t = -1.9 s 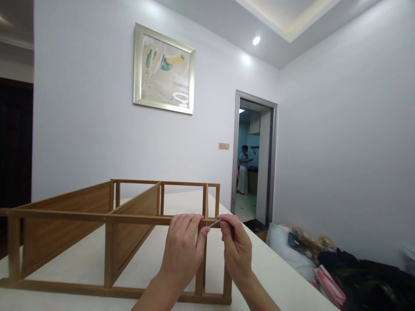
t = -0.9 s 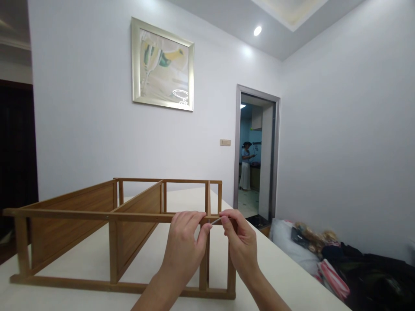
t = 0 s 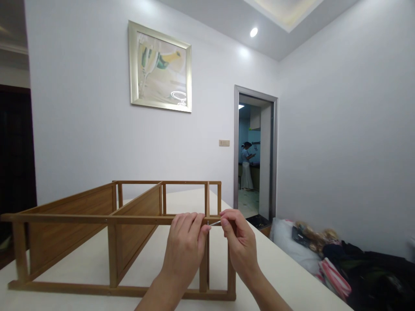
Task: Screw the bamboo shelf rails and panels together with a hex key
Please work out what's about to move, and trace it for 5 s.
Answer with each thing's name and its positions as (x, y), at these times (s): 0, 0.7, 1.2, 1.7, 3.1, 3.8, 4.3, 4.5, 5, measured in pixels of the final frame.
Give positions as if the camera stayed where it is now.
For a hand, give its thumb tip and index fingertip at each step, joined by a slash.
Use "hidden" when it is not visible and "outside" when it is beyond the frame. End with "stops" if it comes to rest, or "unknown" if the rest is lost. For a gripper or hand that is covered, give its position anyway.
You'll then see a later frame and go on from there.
bamboo shelf frame: (136, 235) (137, 235) (153, 234) (144, 235) (152, 236) (152, 236) (152, 236) (152, 236) (148, 236)
small silver hex key: (216, 224) (217, 224) (213, 224) (208, 224) outside outside outside outside hidden
left hand: (205, 223)/(208, 217) (206, 223)/(207, 217) (207, 219)/(201, 219) (205, 221)/(201, 218) outside outside outside outside (104, 283)/(112, 270)

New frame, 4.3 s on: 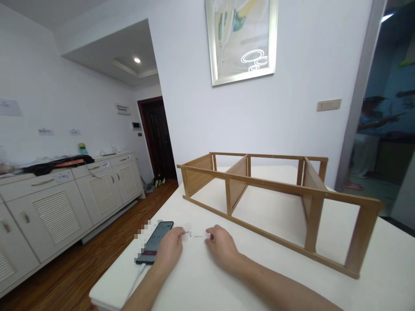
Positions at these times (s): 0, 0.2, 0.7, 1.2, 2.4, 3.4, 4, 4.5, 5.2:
bamboo shelf frame: (253, 198) (253, 198) (249, 197) (267, 194) (282, 178) (276, 181) (271, 187) (272, 183) (285, 181)
left hand: (177, 235)/(185, 233) (182, 234)/(188, 232) (226, 216)/(227, 210) (228, 220)/(230, 218) (239, 157)/(232, 160) (239, 152)/(238, 146) (236, 218)/(238, 211) (238, 214)/(237, 215) (248, 207)/(238, 209)
right hand: (210, 240)/(207, 235) (240, 250)/(234, 249) (352, 251)/(356, 254) outside unknown

